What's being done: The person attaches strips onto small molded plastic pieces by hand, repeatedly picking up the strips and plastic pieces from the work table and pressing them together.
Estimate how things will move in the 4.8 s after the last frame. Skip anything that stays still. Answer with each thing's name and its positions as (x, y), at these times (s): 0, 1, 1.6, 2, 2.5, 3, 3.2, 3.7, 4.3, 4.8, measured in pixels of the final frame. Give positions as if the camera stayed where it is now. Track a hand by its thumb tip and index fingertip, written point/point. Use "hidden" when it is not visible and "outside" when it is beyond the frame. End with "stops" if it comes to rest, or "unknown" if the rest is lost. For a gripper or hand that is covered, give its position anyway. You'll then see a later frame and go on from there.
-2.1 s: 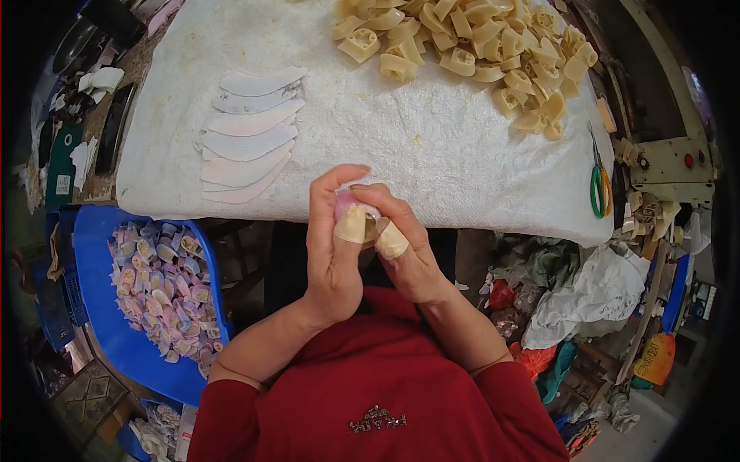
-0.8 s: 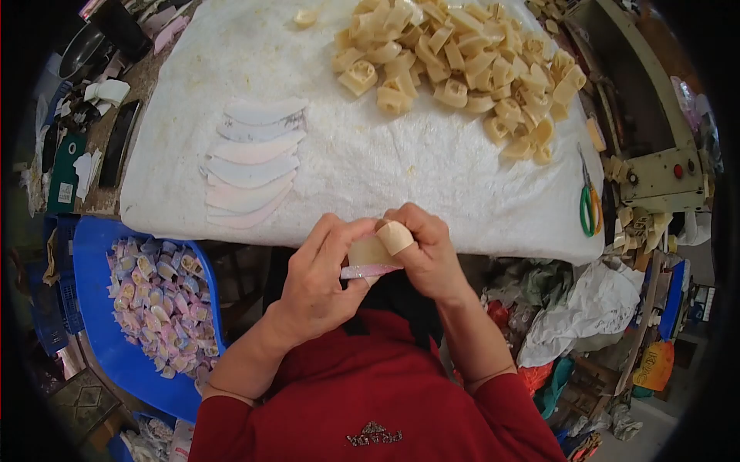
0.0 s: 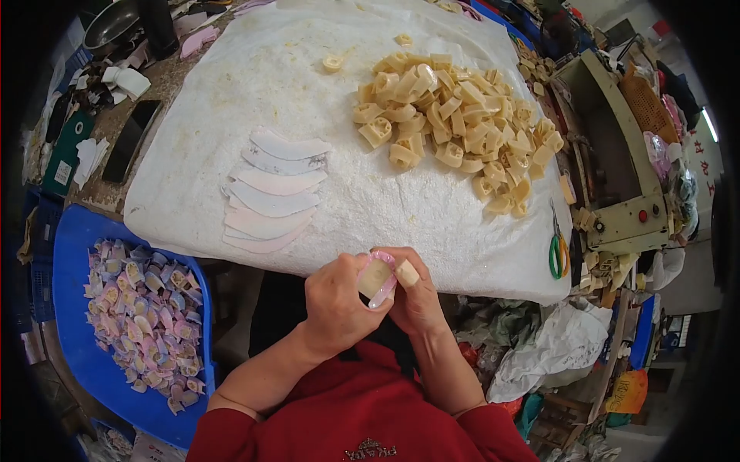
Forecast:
stack of curved pastel strips: (275, 191) (275, 191) (277, 182) (276, 182) (275, 175) (265, 171) (267, 176) (290, 157) (293, 161) (309, 166)
left hand: (389, 281)/(366, 260) (141, 277)/(121, 253) (260, 254)/(280, 211) (259, 247)/(275, 217) (258, 231)/(282, 206) (260, 217)/(278, 193) (234, 216)/(248, 193) (262, 174)/(283, 139) (279, 192)/(305, 152) (293, 184)/(320, 150)
right hand: (400, 259)/(377, 252) (324, 158)/(310, 132) (326, 160)/(313, 137) (325, 167)/(313, 146) (326, 168)/(308, 143) (304, 188)/(292, 168) (300, 189)/(292, 173) (311, 185)/(304, 170) (347, 162)/(346, 153) (343, 163)/(346, 155)

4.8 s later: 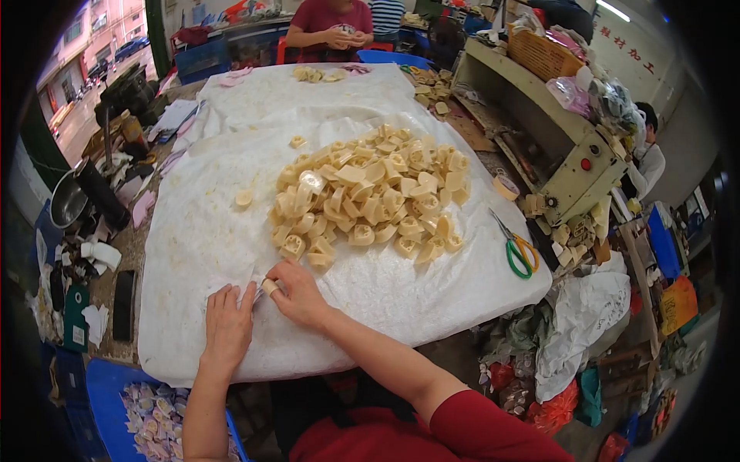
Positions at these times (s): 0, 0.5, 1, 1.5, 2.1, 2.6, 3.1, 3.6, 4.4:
stack of curved pastel strips: (254, 295) (257, 290) (257, 293) (257, 288) (214, 270) (176, 280) (163, 306) (162, 307) hidden
curved pink glitter strip: hidden hidden hidden hidden hidden (219, 321) (218, 318) (217, 313) (258, 354)
left hand: (245, 314)/(251, 285) (246, 308)/(257, 281) (248, 300)/(258, 272) (244, 303)/(253, 273) (209, 291)/(204, 256) (177, 298)/(162, 265) (159, 310)/(137, 285) (153, 310)/(135, 287) (217, 325)/(220, 297)
right hand: (271, 287)/(270, 281) (271, 283)/(275, 279) (271, 283)/(274, 280) (272, 283)/(274, 280) (273, 284)/(272, 278) (269, 294)/(265, 289) (237, 327)/(223, 315) (247, 329)/(234, 323) (264, 345)/(263, 341)

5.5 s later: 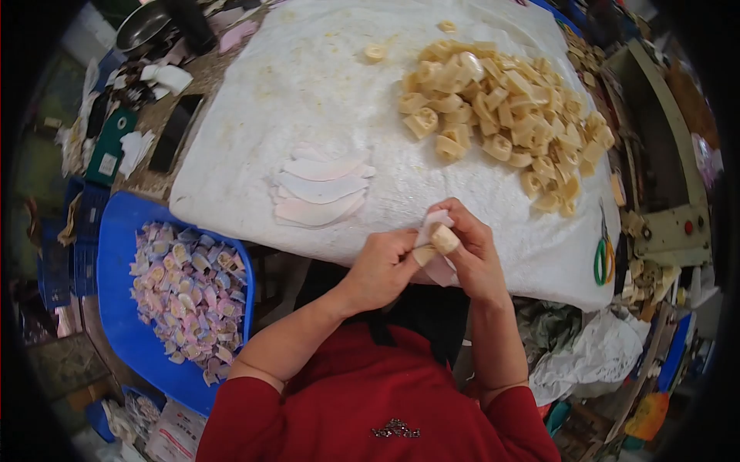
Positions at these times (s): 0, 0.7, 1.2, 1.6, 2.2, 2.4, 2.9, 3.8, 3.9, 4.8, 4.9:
stack of curved pastel strips: (321, 187) (290, 197) (299, 191) (318, 184) stops
curved pink glitter strip: (436, 246) (330, 240) (330, 247) (331, 236) (330, 238) (346, 232) (378, 217) (389, 222) stops
beige molded plastic heel: hidden hidden hidden hidden hidden hidden hidden (487, 198) (486, 200) (477, 215) (480, 216)
left hand: (433, 250)/(430, 252) (344, 246)/(349, 234) (332, 250)/(344, 235) (341, 244)/(348, 225) (321, 242)/(343, 233) (342, 243)/(363, 239) (368, 229)/(380, 226) (377, 229)/(395, 224) (375, 231)/(393, 226) (378, 228)/(392, 221) (379, 228)/(392, 220)
right hand: (432, 236)/(427, 231) (299, 174)/(287, 158) (252, 150)/(246, 137) (441, 233)/(447, 221) (547, 292)/(552, 277) (527, 203)/(537, 171) (444, 87)/(445, 70) (489, 220)/(493, 196) (484, 223)/(493, 199) (472, 229)/(480, 208) (475, 228)/(486, 207)

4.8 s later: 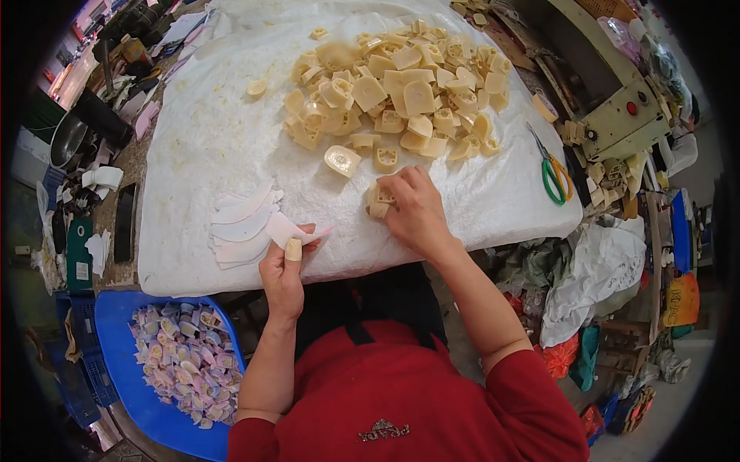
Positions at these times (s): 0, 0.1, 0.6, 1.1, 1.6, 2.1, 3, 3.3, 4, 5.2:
curved pink glitter strip: (294, 232) (294, 232) (290, 234) (314, 240) (311, 247) (309, 244) (323, 265) (324, 272) (329, 269) (339, 283)
beige molded plastic heel: (385, 192) (388, 192) (427, 195) (426, 193) (427, 196) (426, 197) (350, 287) (353, 290) (348, 269) (348, 274)
left hand: (293, 241)/(307, 229) (295, 240)/(307, 229) (285, 242)/(298, 224) (303, 249)/(316, 222) (295, 248)/(316, 224) (289, 250)/(313, 227) (317, 284)/(337, 256) (321, 291)/(345, 260) (316, 278)/(328, 258) (340, 293)/(340, 270)
right hand: (387, 206)/(384, 185) (389, 204)/(390, 182) (430, 207)/(427, 184) (428, 206)/(431, 181) (427, 205)/(430, 182) (429, 209)/(431, 186) (356, 286)/(360, 278) (363, 283)/(367, 280) (369, 276)/(360, 266) (365, 278)/(359, 269)

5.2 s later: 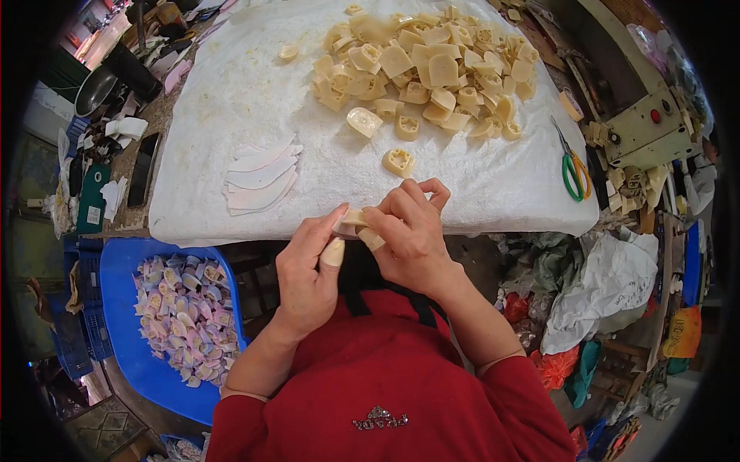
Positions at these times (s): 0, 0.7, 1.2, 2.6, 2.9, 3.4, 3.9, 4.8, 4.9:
curved pink glitter strip: (345, 229) hidden hidden (396, 200) (390, 224) (368, 196) (377, 203) (364, 198) (363, 195)
beige molded plastic heel: (355, 221) (370, 236) (360, 196) (378, 204) (379, 214) (371, 200) (384, 205) (371, 209) (370, 209)
left hand: (344, 237)/(347, 215) (361, 226)/(350, 230) (354, 207)/(354, 200) (367, 212)/(359, 212) (368, 225)/(366, 223) (370, 204)/(362, 195) (382, 209)/(374, 203) (366, 205)/(376, 178) (362, 202)/(364, 174)
right hand: (372, 230)/(367, 217) (382, 254)/(366, 239) (375, 210)/(371, 191) (397, 193)/(383, 187) (382, 217)/(372, 185) (383, 205)/(374, 187) (372, 199)/(382, 192) (369, 232)/(368, 185) (369, 225)/(375, 181)

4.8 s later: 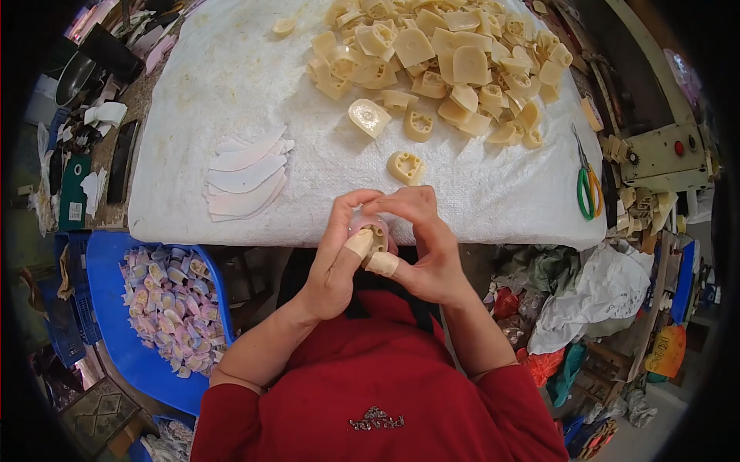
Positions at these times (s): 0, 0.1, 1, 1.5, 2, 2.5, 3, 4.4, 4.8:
curved pink glitter strip: (365, 223) (364, 220) (365, 227) (365, 214) (351, 222) (360, 218) (351, 259) (365, 236) (319, 239)
beige molded plastic heel: (373, 237) (372, 237) (381, 234) (368, 233) (361, 232) (361, 226) (363, 239) (355, 226) (308, 224)
left hand: (368, 235)/(381, 194) (363, 232)/(366, 188) (372, 234)/(366, 186) (352, 217)/(356, 172) (326, 232)/(343, 174) (376, 247)/(338, 173) (363, 262)/(362, 211) (362, 232)/(357, 193) (326, 236)/(294, 191)
right hand: (369, 263)/(371, 211) (369, 256)/(380, 208) (387, 241)/(368, 207) (389, 230)/(363, 188) (377, 230)/(358, 191) (371, 233)/(370, 204) (374, 207)/(371, 219) (395, 200)/(351, 188) (370, 199)/(331, 186)

